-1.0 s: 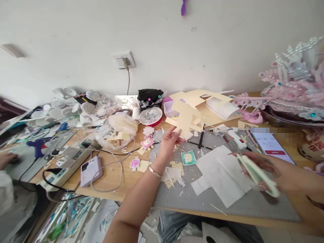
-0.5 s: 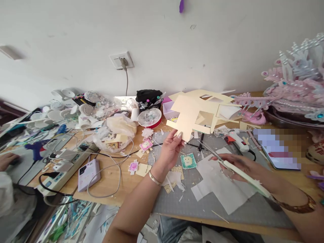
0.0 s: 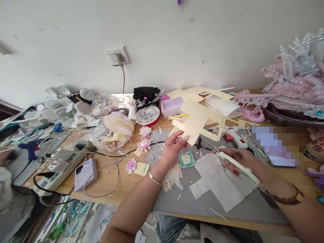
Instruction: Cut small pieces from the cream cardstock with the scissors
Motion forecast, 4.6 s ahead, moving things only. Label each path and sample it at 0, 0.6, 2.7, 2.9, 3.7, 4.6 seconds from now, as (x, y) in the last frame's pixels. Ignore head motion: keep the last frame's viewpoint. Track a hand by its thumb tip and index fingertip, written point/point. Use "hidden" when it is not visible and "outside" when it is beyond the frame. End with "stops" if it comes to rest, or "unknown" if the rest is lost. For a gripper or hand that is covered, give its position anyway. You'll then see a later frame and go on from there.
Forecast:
large cream cardstock sheet with cutouts: (198, 118) (203, 119) (193, 111) (203, 114) (208, 119) (207, 118)
left hand: (189, 138)/(185, 133) (192, 140)/(188, 135) (180, 134)/(177, 129) (185, 137)/(183, 133) (190, 141)/(188, 136) (190, 141)/(188, 136)

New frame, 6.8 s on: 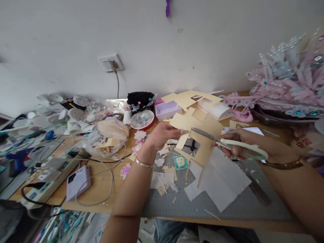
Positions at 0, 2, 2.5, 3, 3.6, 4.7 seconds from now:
scissors with pale green handles: (229, 142) (224, 145) (238, 130) (238, 127) (215, 159) (212, 164)
large cream cardstock sheet with cutouts: (198, 131) (194, 125) (175, 106) (175, 107) (171, 109) (171, 109)
small cream cardstock strip: hidden (176, 138) (165, 117) (159, 117) (192, 159) (202, 167)
left hand: (190, 135)/(188, 132) (182, 131)/(179, 129) (168, 116)/(163, 117) (159, 114)/(153, 116) (189, 160)/(194, 161) (183, 160)/(181, 152)
right hand: (227, 153)/(219, 150) (216, 145)/(210, 148) (234, 143)/(228, 137) (235, 129)/(225, 128) (206, 167)/(208, 153) (202, 171)/(203, 159)

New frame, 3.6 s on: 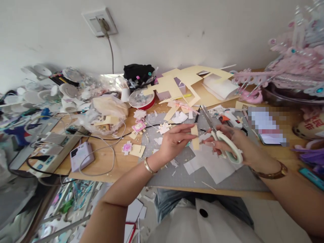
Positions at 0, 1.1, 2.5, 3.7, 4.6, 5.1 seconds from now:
scissors with pale green handles: (220, 137) (214, 143) (220, 143) (223, 144) (211, 144) (211, 144)
small cream cardstock strip: (195, 138) (204, 145) (182, 156) (185, 131) (187, 126) (187, 127)
left hand: (191, 138)/(197, 140) (184, 140)/(183, 132) (185, 130)/(185, 128) (187, 129)/(180, 129) stops
right hand: (209, 145)/(212, 132) (204, 149)/(205, 139) (211, 146)/(208, 144) (210, 148)/(210, 141) (201, 148)/(202, 148) (202, 147)/(201, 147)

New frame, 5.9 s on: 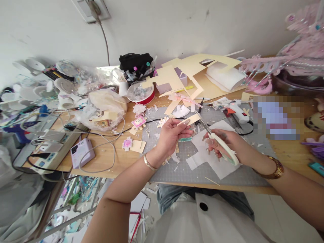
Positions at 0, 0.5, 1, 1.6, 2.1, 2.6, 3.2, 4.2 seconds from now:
scissors with pale green handles: (216, 138) (218, 135) (224, 128) (221, 132) (218, 144) (216, 147) (215, 148) (214, 149)
small cream cardstock strip: (190, 121) (189, 121) (198, 135) (199, 132) (188, 122) (189, 123) (189, 124) (190, 126)
left hand: (191, 121)/(181, 125) (191, 120)/(181, 124) (204, 139)/(194, 131) (202, 131)/(198, 138) (187, 119)/(184, 128) (190, 120)/(185, 129) (188, 120)/(185, 131) (190, 122)/(186, 134)
right hand: (205, 142)/(205, 141) (206, 138)/(209, 139) (208, 136)/(213, 129) (205, 141)/(210, 132) (208, 149)/(205, 147) (203, 154)/(206, 153) (202, 155)/(205, 153) (200, 153)/(203, 153)

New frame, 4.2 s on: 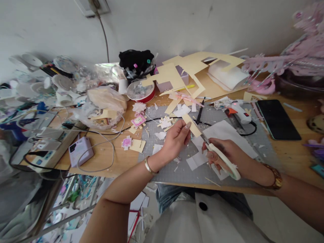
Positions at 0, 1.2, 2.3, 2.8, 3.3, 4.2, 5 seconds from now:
scissors with pale green handles: (216, 150) (215, 148) (217, 142) (228, 131) (231, 138) hidden (223, 146)
small cream cardstock strip: (192, 126) (198, 132) (195, 145) (194, 147) (195, 130) (190, 124) (192, 126)
left hand: (192, 122)/(187, 134) (200, 129)/(194, 139) (196, 127)/(195, 133) (194, 145)/(194, 137) (191, 123)/(184, 122) (194, 124)/(184, 131) (195, 127)/(185, 132)
right hand: (201, 154)/(204, 154) (202, 151)/(204, 154) (203, 146)/(207, 146) (213, 131)/(217, 132) (214, 142)/(212, 132) unknown

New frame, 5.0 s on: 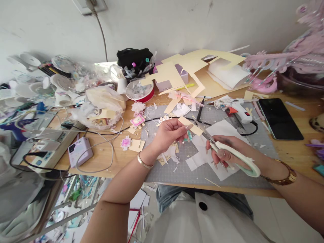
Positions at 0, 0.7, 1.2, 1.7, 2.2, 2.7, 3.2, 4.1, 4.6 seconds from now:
scissors with pale green handles: (223, 146) (222, 148) (222, 148) (220, 149) (218, 150) (217, 152) (216, 153) (214, 154) (218, 143)
small cream cardstock strip: (191, 126) (191, 126) (190, 128) (191, 130) (192, 134) (193, 135) (194, 138) (195, 139) (194, 135)
left hand: (194, 127)/(184, 132) (193, 127)/(184, 133) (192, 129)/(184, 135) (194, 132)/(184, 138) (194, 136)/(188, 140) (197, 138)/(188, 141) (198, 142)/(192, 143) (198, 143)/(194, 144) (198, 138)/(192, 141)
right hand: (211, 155)/(208, 153) (209, 155)/(208, 153) (206, 155)/(208, 153) (204, 161)/(208, 155) (203, 161)/(207, 156) (202, 158)/(206, 157) (201, 156)/(204, 158) (200, 157)/(201, 159) (203, 146)/(209, 147)

